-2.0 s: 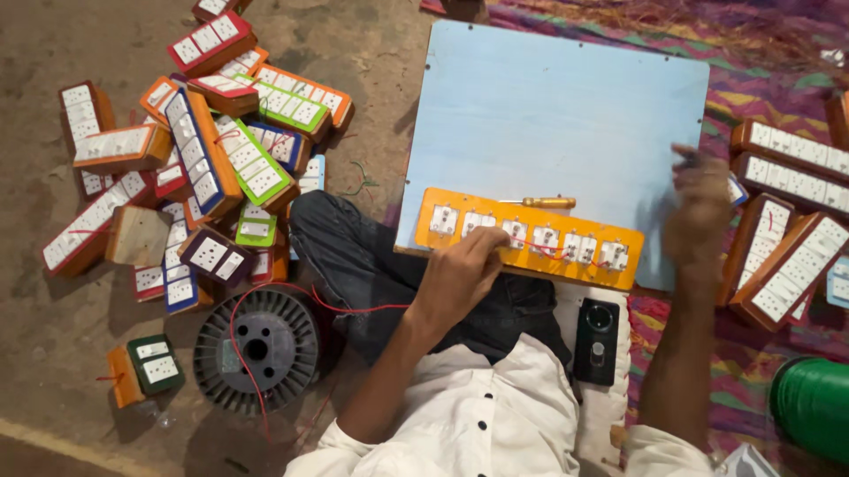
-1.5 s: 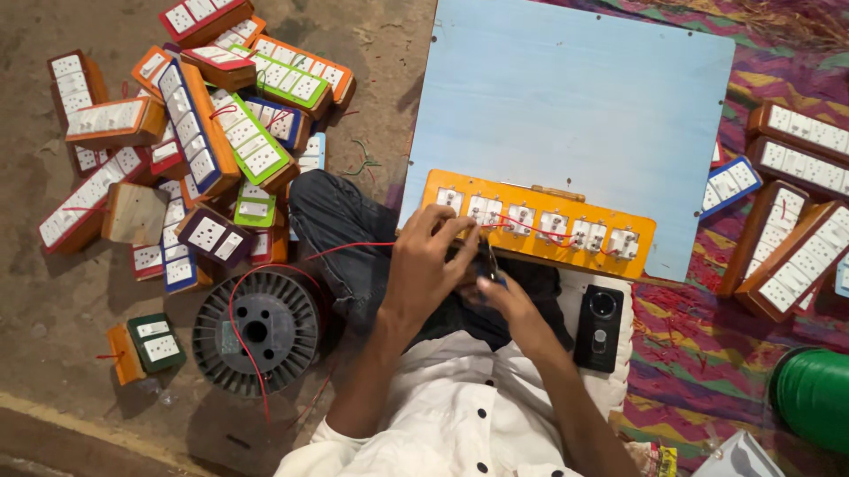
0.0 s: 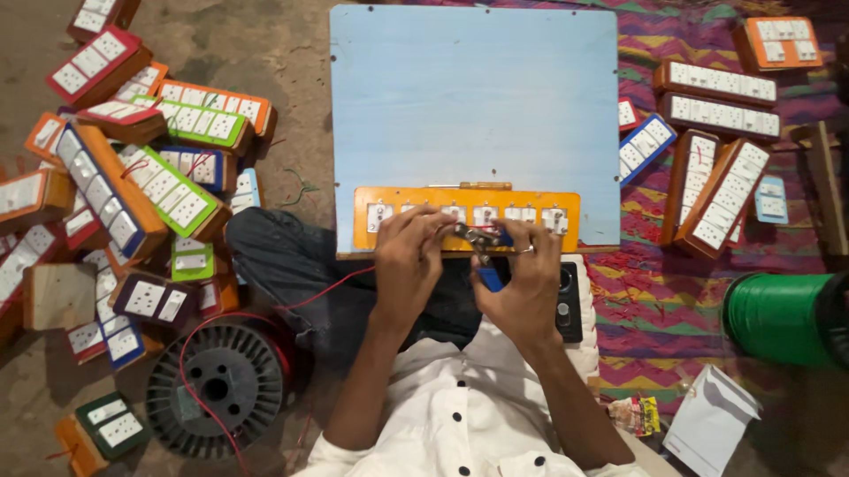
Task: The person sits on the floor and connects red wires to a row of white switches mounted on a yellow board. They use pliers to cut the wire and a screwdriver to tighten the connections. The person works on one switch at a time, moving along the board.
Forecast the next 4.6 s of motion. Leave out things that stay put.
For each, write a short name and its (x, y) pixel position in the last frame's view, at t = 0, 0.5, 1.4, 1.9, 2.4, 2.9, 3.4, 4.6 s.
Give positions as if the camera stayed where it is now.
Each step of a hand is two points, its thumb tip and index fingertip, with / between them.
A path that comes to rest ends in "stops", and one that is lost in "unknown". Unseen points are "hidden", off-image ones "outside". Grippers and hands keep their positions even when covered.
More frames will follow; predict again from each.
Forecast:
blue-handled pliers: (488, 252) (480, 251) (517, 193) (487, 126) stops
yellow-handled screwdriver: (474, 186) (474, 186) (474, 186) (479, 193) (598, 219) (465, 245) (453, 248) (454, 216)
red wire: (325, 291) (308, 297) (324, 297) (317, 305) (317, 303) (307, 310) stops
left hand: (437, 232)/(445, 219) (434, 232)/(443, 221) (453, 229)/(423, 233) (427, 234)/(406, 246) (426, 230)/(409, 236) (414, 231)/(405, 241) (412, 231)/(412, 220) (435, 232)/(411, 233)
right hand: (479, 261)/(499, 225) (470, 262)/(490, 209) (493, 204)/(528, 153) (475, 194)/(468, 190) (613, 188)/(640, 160) (439, 233)/(441, 220) (433, 239)/(449, 245) (474, 217)/(482, 197)

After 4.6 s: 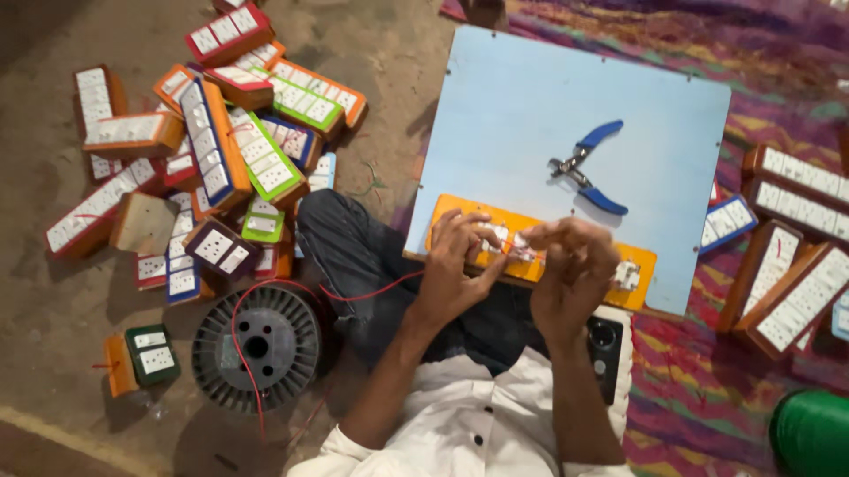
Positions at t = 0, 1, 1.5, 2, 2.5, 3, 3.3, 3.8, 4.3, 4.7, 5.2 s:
yellow-handled screwdriver: (533, 240) (521, 255) (521, 250) (518, 249) (514, 249) (510, 248) (509, 248) (508, 251) (515, 249) (523, 242) (497, 236)
left hand: (505, 252)/(483, 247) (496, 249)/(489, 243) (496, 250)/(490, 241) (496, 249)/(490, 241) (497, 252)/(483, 245) (496, 253)/(488, 244) (496, 251)/(486, 239) (498, 251)/(488, 243) (495, 251)/(489, 239) (487, 240)/(461, 254) (486, 244)/(469, 239)
right hand: (554, 244)/(567, 228) (533, 241)/(520, 223) (524, 243)/(526, 224) (517, 248)/(515, 233) (507, 249)/(505, 234) (509, 251)/(507, 232) (503, 249)/(508, 233) (517, 253)/(511, 233) (506, 254)/(523, 235) (508, 242)/(524, 224) (498, 231)/(490, 210)

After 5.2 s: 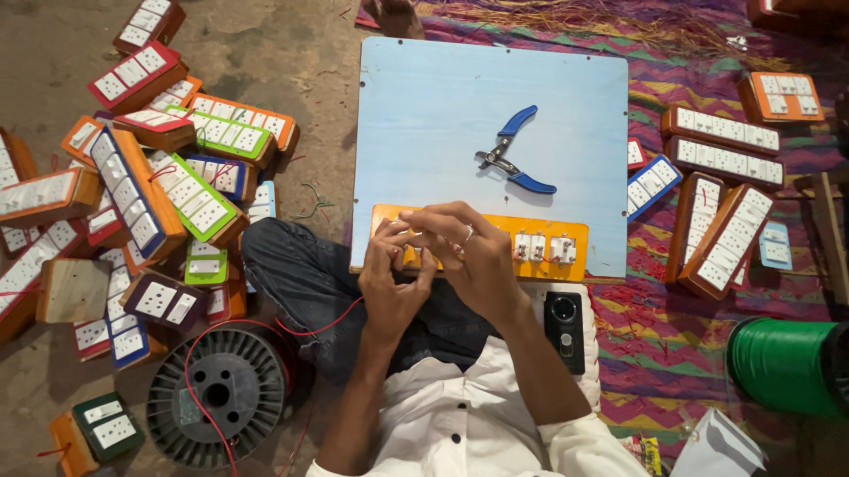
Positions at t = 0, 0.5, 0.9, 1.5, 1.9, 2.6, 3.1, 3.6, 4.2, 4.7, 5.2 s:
yellow-handled screwdriver: (426, 240) (407, 253) (405, 249) (413, 248) (412, 250) (411, 243) (418, 246) (426, 243) (430, 240) (429, 248) (455, 194)
red wire: (325, 327) (314, 332) (312, 334) (300, 347) (307, 362) (315, 346) (317, 353) (322, 349) stops
left hand: (426, 249)/(408, 246) (428, 252)/(407, 243) (422, 251)/(405, 244) (403, 266)/(407, 243) (401, 261)/(406, 242) (424, 252)/(394, 229) (422, 251)/(394, 230) (424, 251)/(401, 228) (429, 247)/(406, 232) (428, 252)/(409, 229) (431, 244)/(422, 234)
right hand: (427, 234)/(414, 215) (414, 252)/(397, 242) (414, 246)/(398, 234) (421, 235)/(410, 233) (419, 242)/(407, 237) (422, 250)/(409, 230) (425, 244)/(407, 231) (424, 249)/(414, 226) (429, 251)/(419, 224) (426, 249)/(431, 228) (464, 203)/(478, 182)

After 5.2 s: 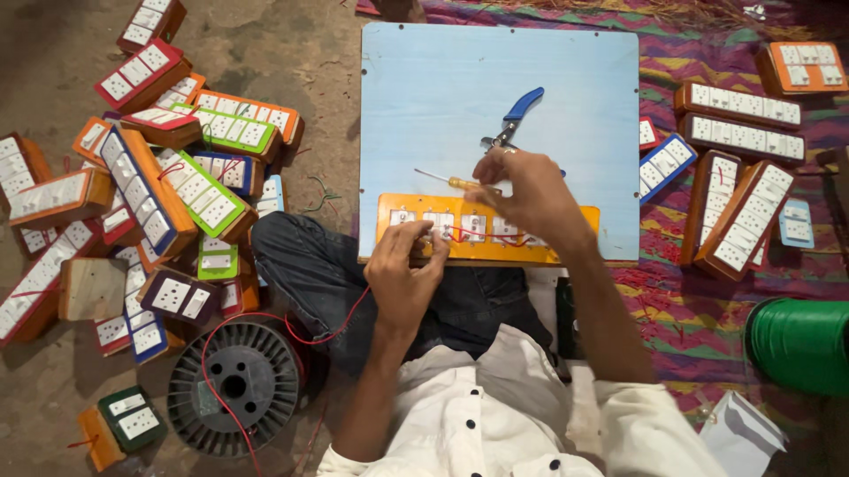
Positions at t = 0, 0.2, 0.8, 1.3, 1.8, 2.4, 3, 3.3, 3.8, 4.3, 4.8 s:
blue-handled pliers: (513, 133) (513, 133) (633, 190) (415, 285) (424, 293) (464, 271) (463, 264) (467, 264) (475, 265) (510, 252) (485, 142)
yellow-handled screwdriver: (459, 183) (457, 197) stops
red wire: (330, 335) (330, 337) (303, 330) (308, 358) (301, 331) (326, 341) (334, 326) (327, 327) (318, 331) (328, 327) (310, 346)
left hand: (436, 234)/(427, 224) (430, 239)/(425, 227) (397, 235)/(391, 224) (387, 258)/(380, 234) (395, 275)/(381, 255) (403, 247)/(377, 276) (426, 234)/(410, 242) (432, 238)/(415, 240) (449, 254)/(424, 244) (463, 238)/(420, 239) (393, 235)/(356, 251)
right hand: (469, 192)/(483, 169) (496, 184)/(498, 128) (654, 181)/(608, 188) (405, 297)/(405, 289) (412, 306)/(420, 274) (439, 290)/(446, 269) (454, 275)/(477, 228) (456, 272)/(478, 223) (465, 277)/(471, 240) (484, 260)/(493, 237) (460, 203)/(458, 197)

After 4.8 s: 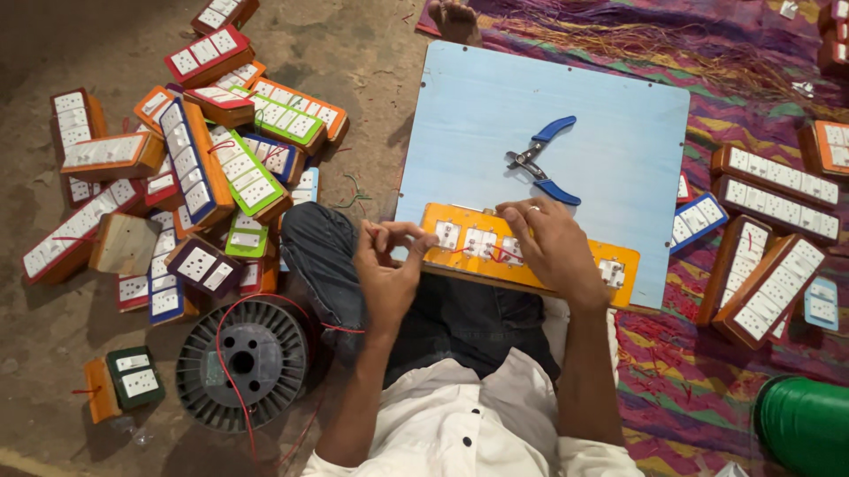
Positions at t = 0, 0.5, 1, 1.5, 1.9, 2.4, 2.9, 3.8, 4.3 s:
yellow-handled screwdriver: (501, 213) (493, 215) (453, 225) (450, 230) (458, 233) (442, 245) (490, 248) (465, 252) (471, 251)
red wire: (342, 329) (335, 328) (340, 325) (344, 325) (346, 324) (348, 320) (337, 306) (345, 302) (341, 307)
left hand: (436, 236)/(398, 245) (442, 237)/(407, 245) (443, 238)/(407, 244) (438, 237)/(409, 247) (438, 238)/(419, 243) (439, 244)/(428, 234) (455, 233)/(418, 229) (427, 225)/(414, 232) (439, 233)/(411, 233)
right hand: (505, 215)/(502, 210) (502, 211)/(515, 185) (461, 222)/(457, 206) (447, 233)/(444, 217) (465, 225)/(451, 214) (439, 258)/(417, 241) (484, 260)/(485, 231) (448, 248)/(454, 238) (451, 250)/(468, 220)

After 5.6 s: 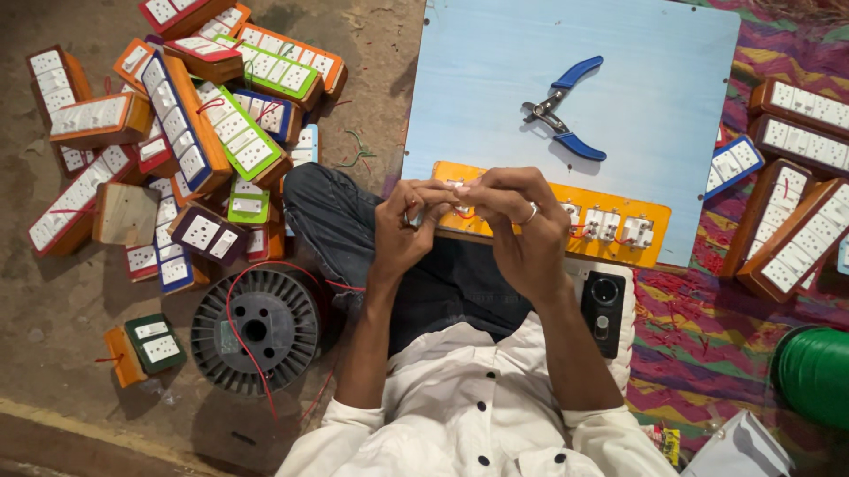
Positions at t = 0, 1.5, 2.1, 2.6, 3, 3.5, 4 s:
yellow-handled screwdriver: (475, 203) (462, 211) (657, 235) (657, 241) (649, 237) stops
red wire: (344, 286) (342, 288) (402, 276) (425, 281) (430, 281) (427, 303) (424, 303)
left hand: (446, 199)/(423, 206) (437, 204)/(432, 198) (551, 237)/(542, 229) (616, 236)/(603, 232) (622, 241)/(611, 227) (594, 259)/(600, 235) (592, 257)/(596, 241)
right hand: (477, 196)/(465, 188) (452, 218)/(459, 193) (699, 235)/(723, 223) (670, 239)/(701, 233) (673, 246)/(672, 232) (692, 242)/(687, 231) (685, 241)/(676, 238)

